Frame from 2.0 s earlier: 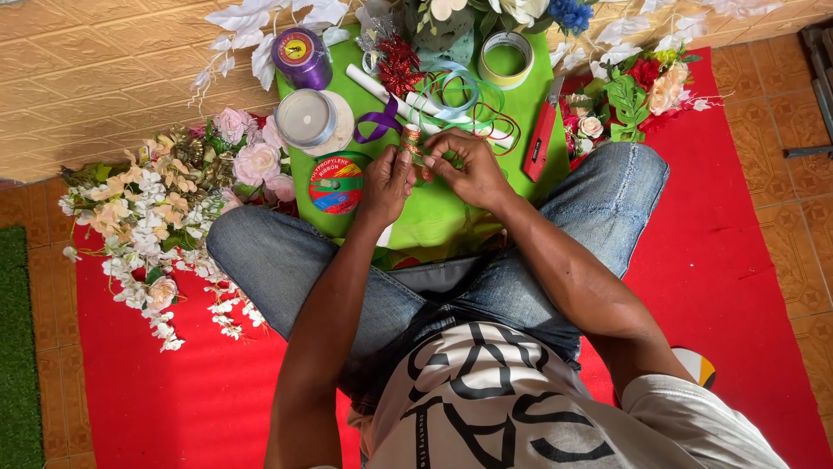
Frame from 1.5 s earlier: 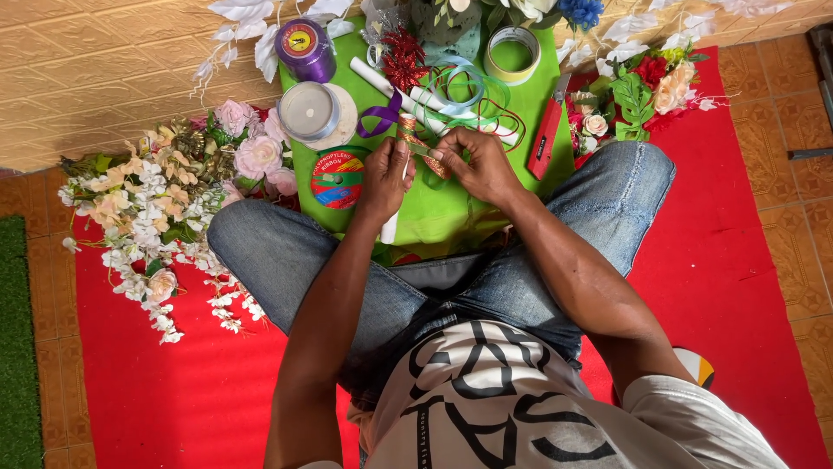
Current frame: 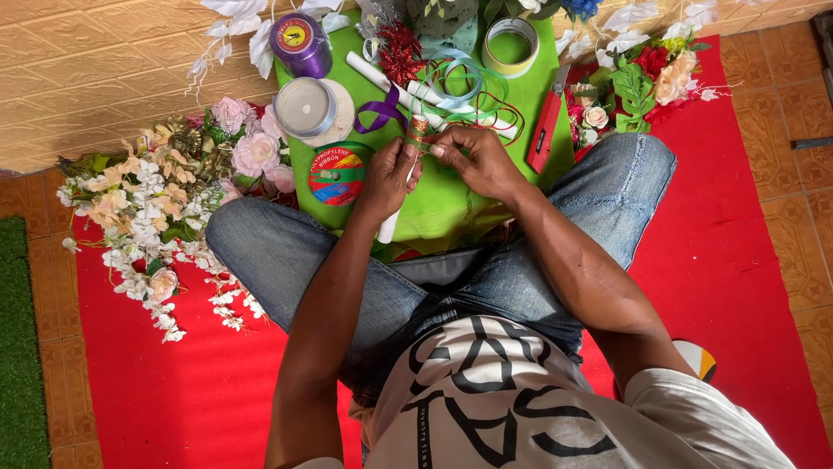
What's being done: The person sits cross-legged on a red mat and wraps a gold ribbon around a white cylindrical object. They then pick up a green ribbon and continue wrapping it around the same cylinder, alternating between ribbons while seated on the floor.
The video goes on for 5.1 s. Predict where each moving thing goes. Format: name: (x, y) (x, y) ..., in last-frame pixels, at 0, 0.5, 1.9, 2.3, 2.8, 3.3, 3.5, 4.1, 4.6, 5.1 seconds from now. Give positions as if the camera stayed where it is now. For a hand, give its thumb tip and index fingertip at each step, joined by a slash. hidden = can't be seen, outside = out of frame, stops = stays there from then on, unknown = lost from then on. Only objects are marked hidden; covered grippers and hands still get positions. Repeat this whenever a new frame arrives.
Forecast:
sheer green ribbon: (478, 104) (479, 103) (480, 104) (481, 103) (482, 104) (481, 105) (481, 104) (460, 143) (469, 128) (459, 145)
right hand: (432, 148)/(435, 156) (432, 148)/(435, 155) (427, 150)/(428, 154) (427, 150)/(428, 153) (425, 151)/(426, 156) (429, 152)/(426, 154) (427, 154)/(426, 154) (444, 138)/(450, 143) (431, 156)/(436, 156) (437, 145)/(437, 138)

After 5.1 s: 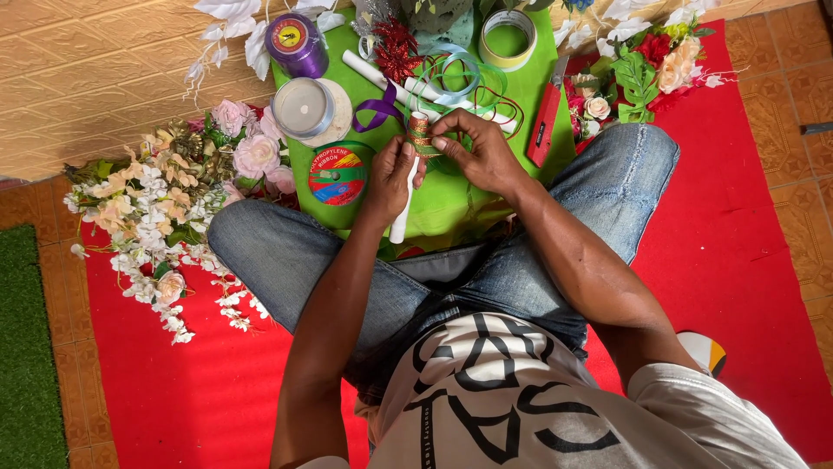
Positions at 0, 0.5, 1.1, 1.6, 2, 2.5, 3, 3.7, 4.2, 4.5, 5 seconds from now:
sheer green ribbon: (457, 141) (458, 134) (448, 152) (449, 152) (446, 154) (452, 145) (452, 147) (453, 148) (457, 145) stops
left hand: (408, 144)/(422, 155) (406, 146)/(422, 152) (401, 140)/(411, 154) (397, 137)/(405, 156) (395, 138)/(405, 152) (417, 152)/(408, 152) (423, 154)/(416, 151) (413, 145)/(419, 134) (416, 151)/(420, 150) (429, 158)/(427, 154) (422, 149)/(430, 151)
right hand: (434, 141)/(434, 134) (425, 154)/(427, 144) (431, 146)/(437, 149) (427, 144)/(434, 143) (428, 145)/(433, 134) (426, 148)/(428, 145) (429, 149)/(431, 148) (424, 150)/(428, 147) (428, 155)/(420, 144) (434, 156)/(428, 149) (427, 156)/(430, 150)

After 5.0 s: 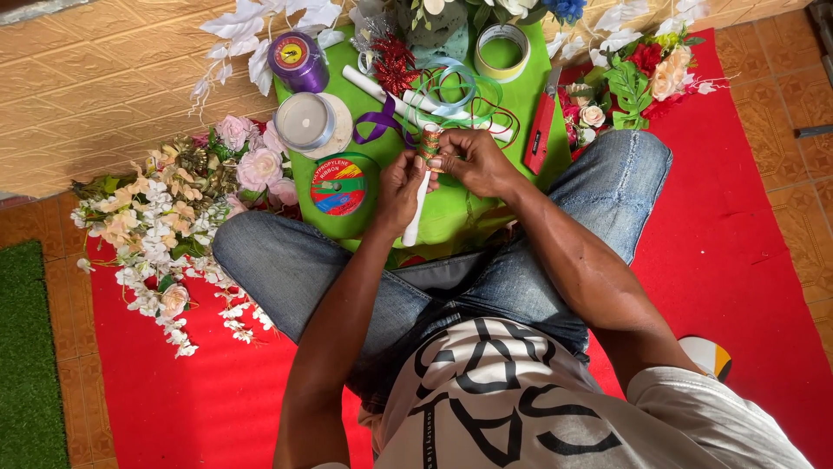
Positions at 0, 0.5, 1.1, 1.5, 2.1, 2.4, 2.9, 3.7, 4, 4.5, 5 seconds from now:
white candle: (420, 185) (389, 174) (374, 168) (373, 167) (375, 168) (397, 181) (415, 186) stops
gold ribbon: (432, 152) (415, 148) (370, 133) (370, 133) (374, 136) (406, 151) (433, 157) stops
sheer green ribbon: (458, 151) (457, 155) (456, 101) (489, 93) (446, 119) (447, 138) (455, 140) (481, 113) (487, 116) stops
left hand: (421, 158)/(429, 161) (374, 142)/(391, 151) (354, 134)/(366, 135) (352, 133)/(365, 134) (356, 137)/(371, 146) (391, 147)/(401, 159) (421, 160)/(427, 169) (424, 162)/(428, 168) (413, 155)/(423, 164) stops
right hand: (426, 165)/(429, 159) (442, 149)/(440, 142) (514, 66)/(512, 53) (597, 5)/(609, 8) (473, 117)/(468, 113) (452, 134)/(449, 131) (446, 132)/(438, 128) (446, 133)/(439, 127) (440, 144)/(433, 141) (423, 166)/(431, 159) (424, 163)/(431, 165)

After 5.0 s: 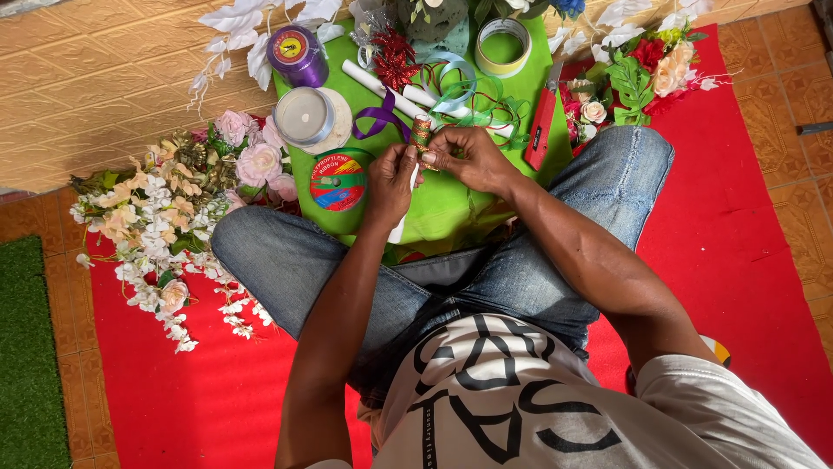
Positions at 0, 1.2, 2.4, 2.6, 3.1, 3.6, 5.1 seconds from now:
white candle: (409, 179) (409, 179) (412, 182) (413, 183) (413, 181) (414, 186) (417, 163)
left hand: (410, 148)/(419, 158) (405, 145)/(417, 155) (404, 144)/(413, 143) (401, 144)/(413, 144) (402, 144)/(412, 139) (401, 147)/(417, 146) (428, 158)/(420, 133)
right hand: (422, 158)/(429, 160) (426, 150)/(428, 158) (421, 155)/(409, 146) (420, 155)/(405, 145) (425, 154)/(411, 143) (411, 161)/(395, 153) (429, 145)/(430, 148)

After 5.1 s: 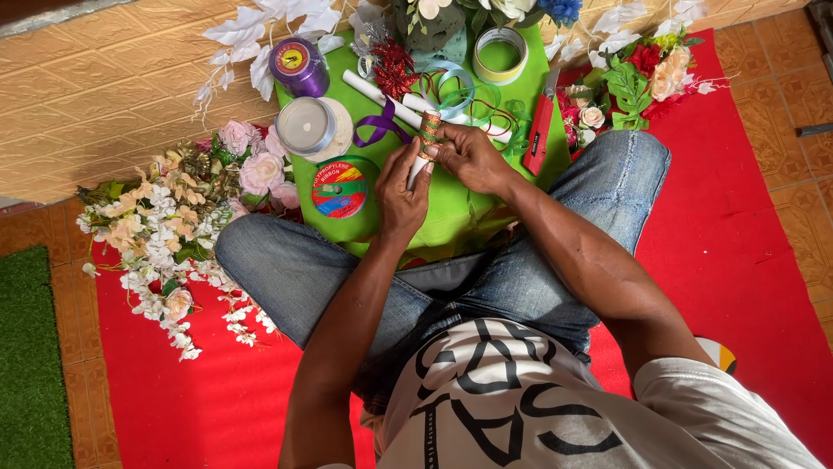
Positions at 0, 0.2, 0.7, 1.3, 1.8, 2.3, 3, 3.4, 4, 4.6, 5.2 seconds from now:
white candle: (416, 169) (415, 168) (409, 169) (412, 168) (415, 178) (416, 182) (390, 177) (378, 174) (401, 184) stops
gold ribbon: (428, 145) (428, 144) (420, 140) (421, 138) (422, 142) (423, 145) (412, 146) (376, 138) (417, 156) stops
sheer green ribbon: (502, 122) (503, 121) (500, 122) (501, 121) (502, 121) (504, 121) (493, 121) (456, 131) (494, 121) stops
left hand: (427, 163)/(419, 139) (424, 162)/(416, 138) (419, 161)/(410, 137) (423, 164)/(410, 140) (424, 163)/(409, 141) (423, 165)/(412, 151) (382, 146)/(388, 149) (370, 142)/(376, 148) (403, 153)/(407, 161) stops
right hand: (428, 151)/(429, 154) (426, 150)/(426, 151) (420, 154)/(429, 157) (423, 148)/(430, 155) (422, 145)/(428, 148) (424, 149)/(425, 151) (432, 154)/(432, 154) (450, 146)/(451, 122) (421, 161)/(420, 150) (421, 165)/(427, 172) (425, 161)/(429, 172)

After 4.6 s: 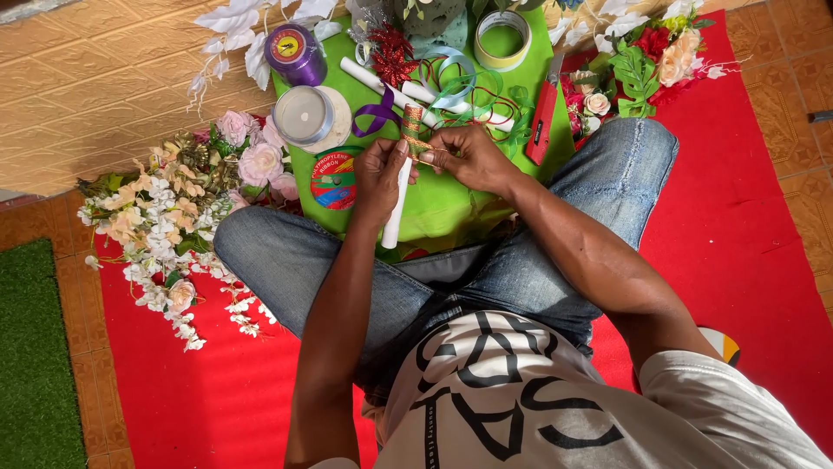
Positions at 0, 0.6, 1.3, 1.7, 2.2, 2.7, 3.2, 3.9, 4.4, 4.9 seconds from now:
white candle: (402, 176) (401, 177) (405, 182) (405, 179) (408, 179) (417, 174) stops
right hand: (421, 156)/(427, 163) (426, 151)/(430, 162) (421, 153)/(406, 145) (427, 148)/(414, 140) (426, 147)/(411, 139) (423, 148)/(411, 143) (423, 147)/(415, 143) (419, 155)/(410, 147) (412, 159)/(403, 148) (420, 154)/(414, 146)

